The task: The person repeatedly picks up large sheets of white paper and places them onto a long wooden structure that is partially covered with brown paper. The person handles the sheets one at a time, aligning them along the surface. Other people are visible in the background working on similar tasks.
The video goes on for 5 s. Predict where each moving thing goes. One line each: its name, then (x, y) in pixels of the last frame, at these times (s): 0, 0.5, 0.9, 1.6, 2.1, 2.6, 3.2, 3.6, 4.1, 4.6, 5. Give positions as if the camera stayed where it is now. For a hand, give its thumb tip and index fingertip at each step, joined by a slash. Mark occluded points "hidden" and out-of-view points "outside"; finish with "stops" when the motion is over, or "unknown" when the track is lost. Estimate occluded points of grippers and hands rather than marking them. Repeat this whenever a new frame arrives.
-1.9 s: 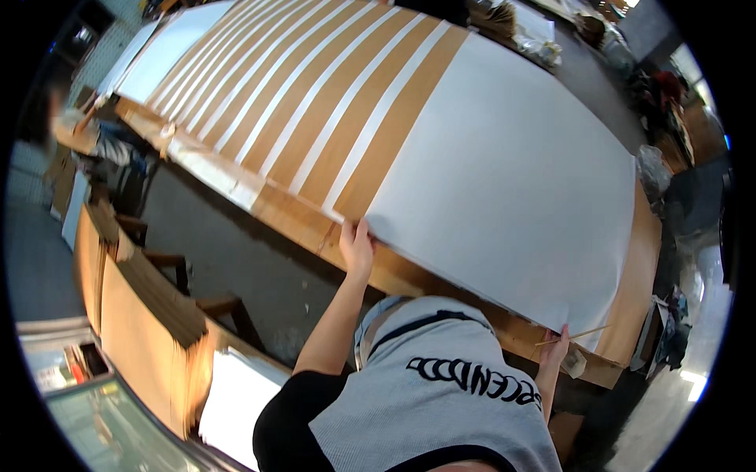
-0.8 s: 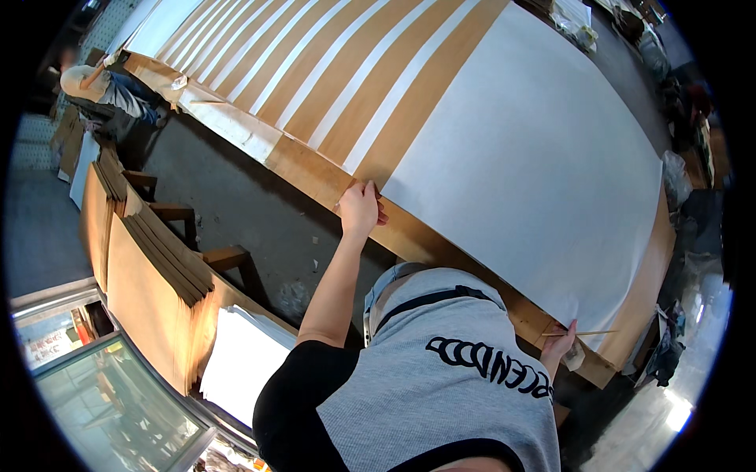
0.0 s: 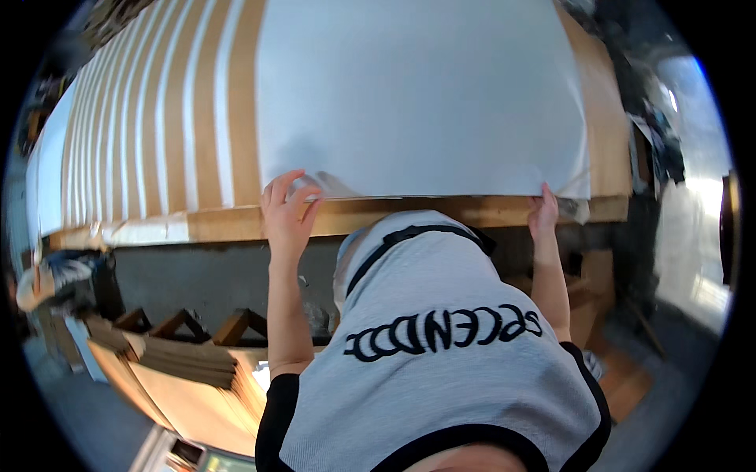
large white paper sheet: (419, 88) (432, 93) (443, 88) (449, 75) (439, 61) (402, 49) (406, 57) (431, 65) (473, 75) (647, 371) (647, 371)
thin wooden stick: (559, 189) (554, 187) (571, 189) (568, 183) (560, 164) (551, 142) (567, 161) (560, 161) (550, 160) (519, 298) (521, 311)
left hand: (314, 197)/(310, 191) (318, 199)/(316, 194) (318, 198)/(315, 195) (317, 200)/(312, 198) (323, 202)/(320, 195) (330, 202)/(324, 199) (328, 202)/(322, 199) (325, 198)/(320, 193) (308, 196)/(305, 188) (391, 216)/(395, 206) (443, 248)/(441, 243)
right hand: (546, 184)/(541, 180) (544, 184)/(534, 183) (554, 189)/(544, 192) (545, 185)/(535, 190) (555, 194)/(551, 189) (548, 166)/(545, 163) (559, 183)/(568, 174) (552, 188)/(561, 178) (547, 189)/(559, 181) (509, 305)/(498, 310) (511, 316)/(502, 320)

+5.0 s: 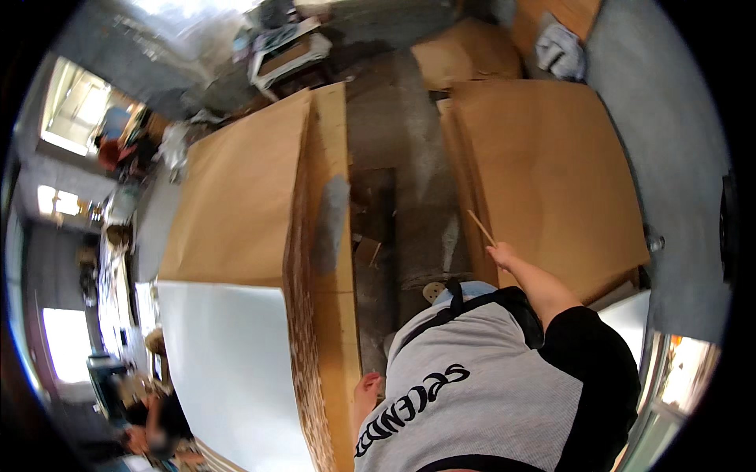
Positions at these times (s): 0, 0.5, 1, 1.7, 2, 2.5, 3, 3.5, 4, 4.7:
thin wooden stick: (482, 229) (483, 225) (502, 180) (520, 149) (526, 96) (532, 91) (533, 95) (532, 94) (534, 114) (522, 115)
bunch of large brown paper sheets: (549, 183) (549, 183) (549, 183) (549, 183) (549, 183) (557, 167) (555, 171) (555, 172) (551, 183) (549, 184)
left hand: (379, 379)/(378, 376) (359, 322)/(361, 321) (359, 193)/(362, 194) (378, 124)/(378, 128) (393, 104)/(392, 108) (407, 69)/(405, 72) (411, 65)/(408, 68) (409, 65)/(407, 68) (405, 67)/(401, 71) (438, 89)/(437, 93)
right hand: (487, 247)/(493, 256) (486, 244)/(489, 251) (499, 199)/(503, 204) (520, 164)/(519, 168) (525, 107)/(525, 106) (529, 103)/(532, 102) (530, 107)/(533, 106) (529, 102)/(530, 102) (527, 124)/(530, 123) (519, 129)/(521, 127)

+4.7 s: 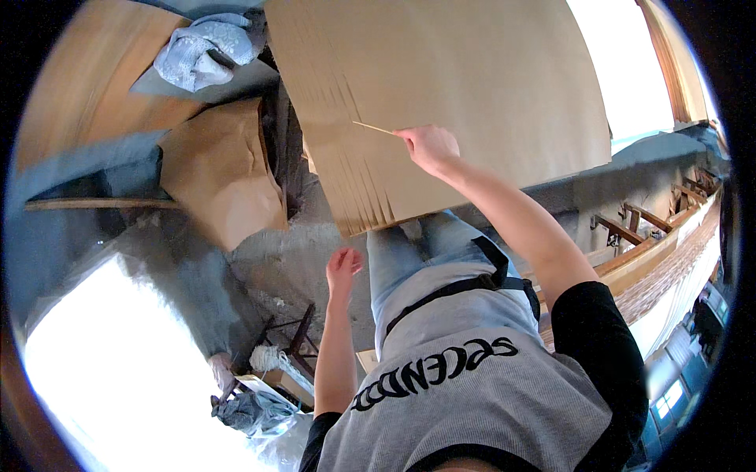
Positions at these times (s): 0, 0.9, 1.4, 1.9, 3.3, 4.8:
thin wooden stick: (378, 129) (518, 176) (576, 151) (544, 149) (539, 168) (614, 123)
bunch of large brown paper sheets: (455, 83) (458, 108) (463, 104) (469, 121) (454, 106) (478, 83)
left hand: (349, 252)/(353, 250) (369, 188)/(374, 183) (448, 182)/(449, 184) (459, 205)/(461, 208) (475, 192)/(476, 196) (451, 204)/(454, 209)
right hand: (413, 138)/(402, 132) (535, 208)/(533, 194) (590, 180)/(589, 170) (574, 166)/(564, 157) (563, 177)/(551, 169) (610, 141)/(612, 146)

